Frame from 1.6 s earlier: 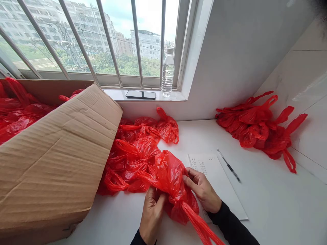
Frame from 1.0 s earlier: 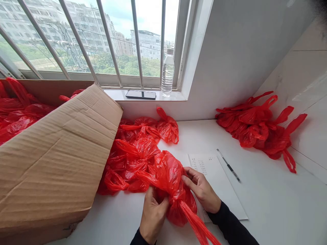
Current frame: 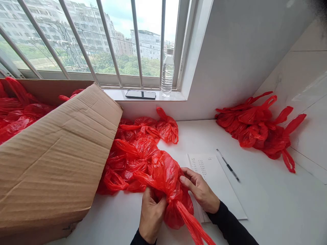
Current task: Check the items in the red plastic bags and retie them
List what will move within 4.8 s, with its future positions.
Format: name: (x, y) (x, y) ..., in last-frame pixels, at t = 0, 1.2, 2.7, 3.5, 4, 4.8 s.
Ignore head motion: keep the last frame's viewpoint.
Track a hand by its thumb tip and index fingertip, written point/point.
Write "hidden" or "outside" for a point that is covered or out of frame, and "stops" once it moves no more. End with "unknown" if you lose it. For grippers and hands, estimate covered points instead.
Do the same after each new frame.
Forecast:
knotted red plastic bag: (170, 189) (176, 200) (177, 184) (168, 177) stops
left hand: (172, 193)/(164, 177) (172, 192)/(170, 181) (171, 188)/(169, 173) (171, 187)/(162, 169) (171, 187)/(161, 169) (167, 184)/(159, 170)
right hand: (181, 177)/(173, 172) (185, 173)/(177, 166) (185, 174)/(180, 164) (181, 185)/(176, 163) (179, 194)/(175, 164) (178, 186)/(175, 173)

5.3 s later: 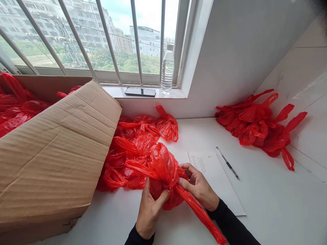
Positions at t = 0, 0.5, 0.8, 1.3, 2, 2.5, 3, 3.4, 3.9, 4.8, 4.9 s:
knotted red plastic bag: (166, 176) (165, 174) (163, 175) (165, 175) (179, 196) (172, 186) (176, 184) (174, 186) (158, 173) (160, 164) (165, 158)
left hand: (170, 186)/(160, 167) (167, 184)/(154, 167) (164, 186)/(153, 168) (165, 183)/(154, 166) (173, 201)/(177, 184) (167, 189)/(163, 171) (170, 186)/(165, 168) (160, 181)/(165, 177) (139, 176)/(142, 167) (142, 162)/(149, 158) (150, 154)/(156, 154)
right hand: (178, 179)/(176, 173) (179, 179)/(175, 170) (176, 184)/(173, 178) (178, 179)/(177, 177) (186, 169)/(179, 164) (181, 177)/(174, 168) (186, 170)/(182, 160) (181, 177)/(176, 165) (172, 200)/(166, 174) (181, 176)/(174, 169) (188, 167)/(182, 159)

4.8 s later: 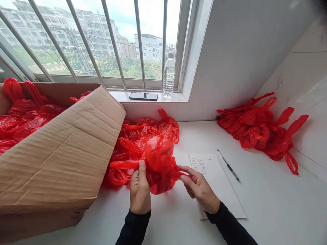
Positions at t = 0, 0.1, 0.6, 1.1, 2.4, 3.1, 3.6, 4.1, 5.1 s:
knotted red plastic bag: (160, 164) (166, 158) (172, 155) (178, 160) (179, 163) (180, 162) (180, 162) (180, 163) (179, 160)
left hand: (144, 161)/(150, 158) (151, 154)/(157, 155) (166, 145)/(166, 142) (177, 152)/(176, 143) (178, 149)/(174, 139) unknown
right hand: (180, 175)/(174, 169) (187, 167)/(182, 160) (198, 158)/(192, 153) (193, 161)/(187, 158) (190, 162)/(187, 162) (189, 163)/(186, 162) (189, 164)/(186, 163) (189, 163)/(186, 163) (193, 157)/(188, 157)

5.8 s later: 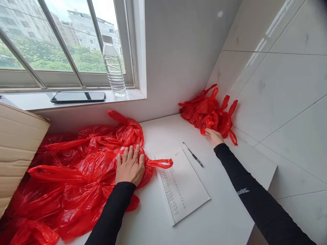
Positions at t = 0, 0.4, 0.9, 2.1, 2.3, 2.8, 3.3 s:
knotted red plastic bag: (145, 168) (143, 168) (136, 167) stops
knotted red plastic bag: (208, 123) (211, 125) (227, 127) (117, 240) (126, 239) (126, 242) (128, 239)
left hand: (141, 157)/(137, 146) (138, 154)/(134, 144) (172, 207)/(183, 203) (105, 235)/(109, 205) (117, 240)/(117, 205) outside/(117, 213) unknown
right hand: (207, 128)/(206, 128) (207, 125)/(206, 126) (220, 116)/(216, 113) (127, 223)/(132, 214) (134, 211)/(137, 197) (127, 229)/(129, 209) (126, 235)/(128, 214)

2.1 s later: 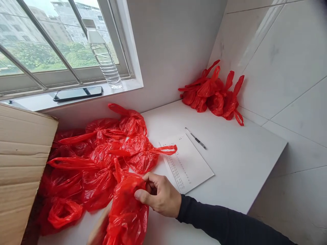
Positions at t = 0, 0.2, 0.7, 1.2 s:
knotted red plastic bag: (128, 211) (135, 210) stops
left hand: (119, 208)/(120, 187) (129, 212)/(127, 186) (131, 220)/(128, 192) unknown
right hand: (134, 198)/(139, 192) (140, 189)/(142, 178) (134, 203)/(135, 188) (134, 207)/(135, 192)

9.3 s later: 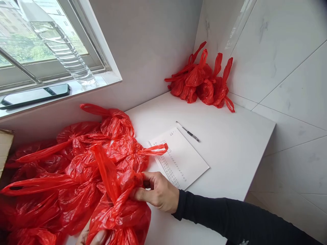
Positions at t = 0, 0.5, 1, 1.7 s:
knotted red plastic bag: (122, 212) (119, 208) (119, 225) (112, 244)
right hand: (128, 203)/(126, 193) (134, 191)/(131, 182) (128, 210)/(130, 192) (135, 195)/(131, 180)

